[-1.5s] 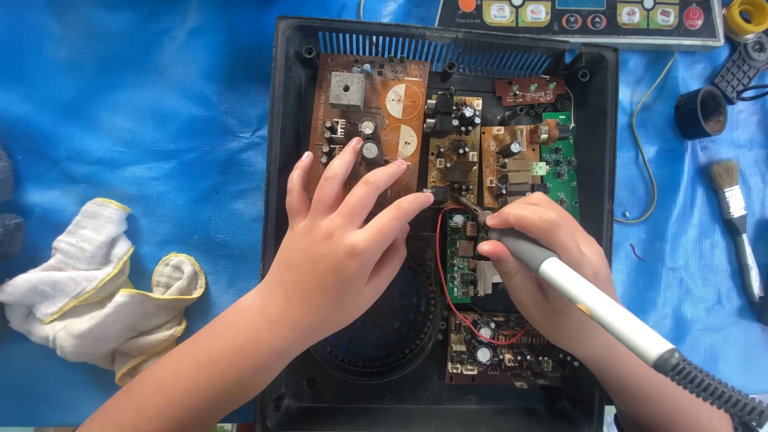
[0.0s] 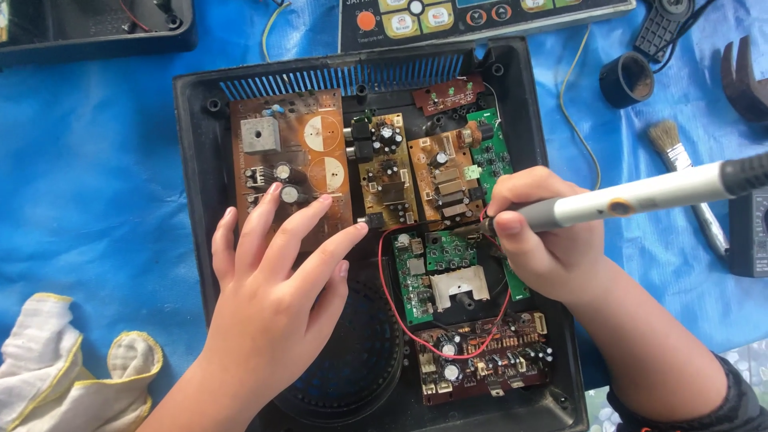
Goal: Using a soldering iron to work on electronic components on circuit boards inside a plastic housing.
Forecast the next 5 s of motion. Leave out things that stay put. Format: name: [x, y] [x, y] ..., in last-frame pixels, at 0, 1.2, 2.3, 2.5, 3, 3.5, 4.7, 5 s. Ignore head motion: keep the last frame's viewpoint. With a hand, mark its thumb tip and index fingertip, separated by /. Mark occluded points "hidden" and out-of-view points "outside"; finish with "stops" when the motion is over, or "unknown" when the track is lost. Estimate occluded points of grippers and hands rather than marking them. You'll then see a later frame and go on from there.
white and gray soldering iron: [600, 205] [602, 218] [597, 225] [604, 229] [593, 223] [625, 233] [572, 276] [561, 280]
left hand: [333, 262]/[360, 233] [328, 261]/[358, 232] [326, 261]/[357, 233] [332, 258]/[363, 235] [421, 350]/[426, 243] [428, 345]/[428, 249] [386, 309]/[394, 285] [387, 308]/[395, 284]
right hand: [502, 216]/[497, 210] [504, 216]/[501, 222] [500, 222]/[501, 215] [504, 225]/[515, 211] [497, 219]/[505, 209] [525, 221]/[531, 215] [462, 274]/[463, 247] [459, 278]/[456, 251]

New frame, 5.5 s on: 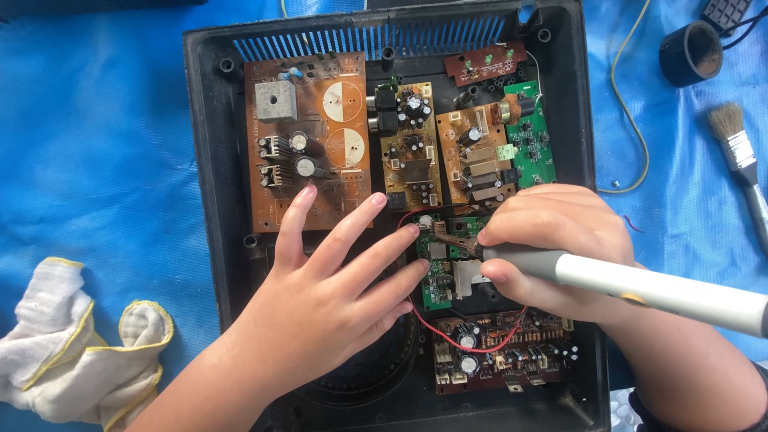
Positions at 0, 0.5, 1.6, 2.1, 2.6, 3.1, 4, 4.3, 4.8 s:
white and gray soldering iron: [604, 277] [603, 277] [602, 280] [601, 280] [616, 291] [601, 301] [631, 305] [673, 295] [622, 272]
right hand: [485, 270]/[486, 240] [483, 272]/[485, 239] [484, 275]/[485, 240] [485, 278]/[485, 238] [504, 279]/[504, 239] [493, 284]/[493, 245] [514, 279]/[524, 264] [545, 263]/[550, 249] [510, 252]/[519, 238]

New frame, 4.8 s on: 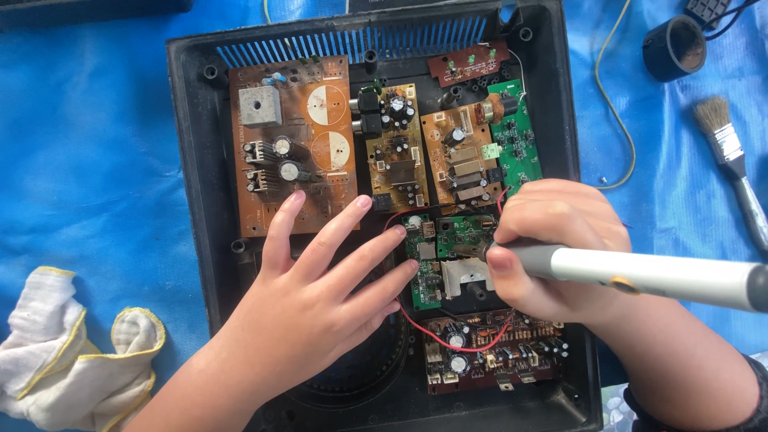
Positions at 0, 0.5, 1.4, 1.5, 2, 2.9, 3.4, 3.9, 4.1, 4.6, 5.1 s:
white and gray soldering iron: [602, 268] [604, 265] [607, 262] [617, 261] [604, 247] [609, 253] [611, 253] [652, 265] [690, 261] [695, 259] [657, 228]
right hand: [492, 250]/[503, 237] [493, 247]/[505, 238] [496, 244]/[512, 237] [501, 239]/[516, 235] [499, 230]/[513, 228] [505, 224]/[518, 225] [506, 223]/[519, 223] [529, 228]/[542, 229] [560, 217]/[575, 222] [572, 211]/[588, 211] [539, 194]/[553, 200]

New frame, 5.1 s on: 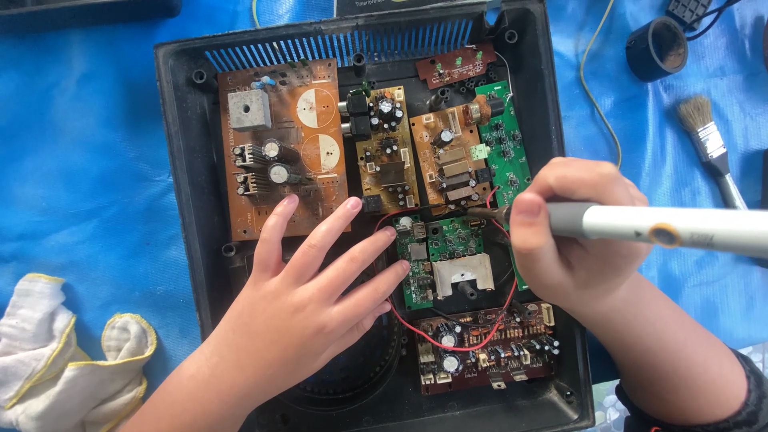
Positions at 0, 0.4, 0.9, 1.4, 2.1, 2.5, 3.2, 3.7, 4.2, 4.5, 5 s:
white and gray soldering iron: [640, 224] [637, 212] [628, 204] [624, 198] [618, 202] [617, 204] stops
right hand: [525, 193]/[539, 198] [529, 183]/[541, 189] [524, 181]/[533, 189] [521, 181]/[527, 189] [514, 185]/[523, 189] [512, 187]/[525, 189] stops

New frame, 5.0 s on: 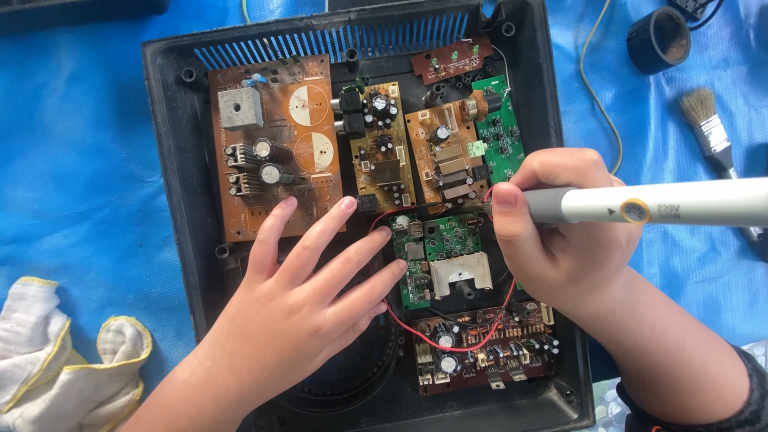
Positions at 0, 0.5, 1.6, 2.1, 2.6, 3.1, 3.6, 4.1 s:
white and gray soldering iron: [614, 204] [650, 216] [649, 179] [640, 179] [638, 180] stops
right hand: [504, 187]/[522, 185] [532, 188]/[546, 185] [536, 154]/[548, 168] [529, 156]/[542, 170] stops

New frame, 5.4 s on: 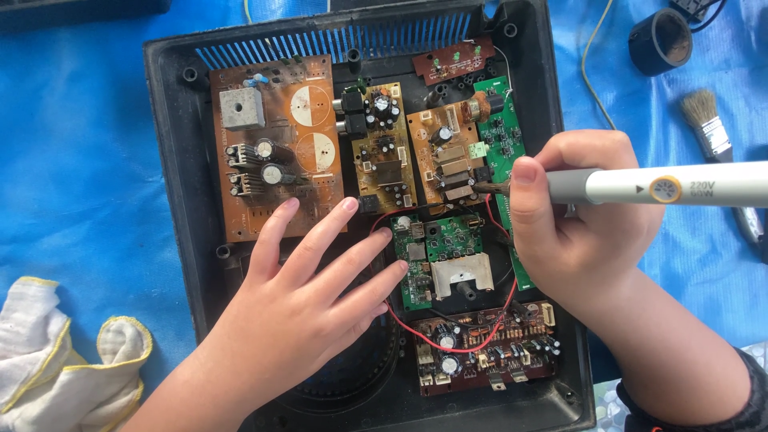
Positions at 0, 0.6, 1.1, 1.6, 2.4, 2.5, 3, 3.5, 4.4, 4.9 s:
white and gray soldering iron: [640, 186] [658, 177] [648, 176] [644, 178] [641, 180] stops
right hand: [528, 161]/[543, 174] [545, 152]/[557, 163] [536, 155]/[550, 162] [532, 157]/[544, 168] stops

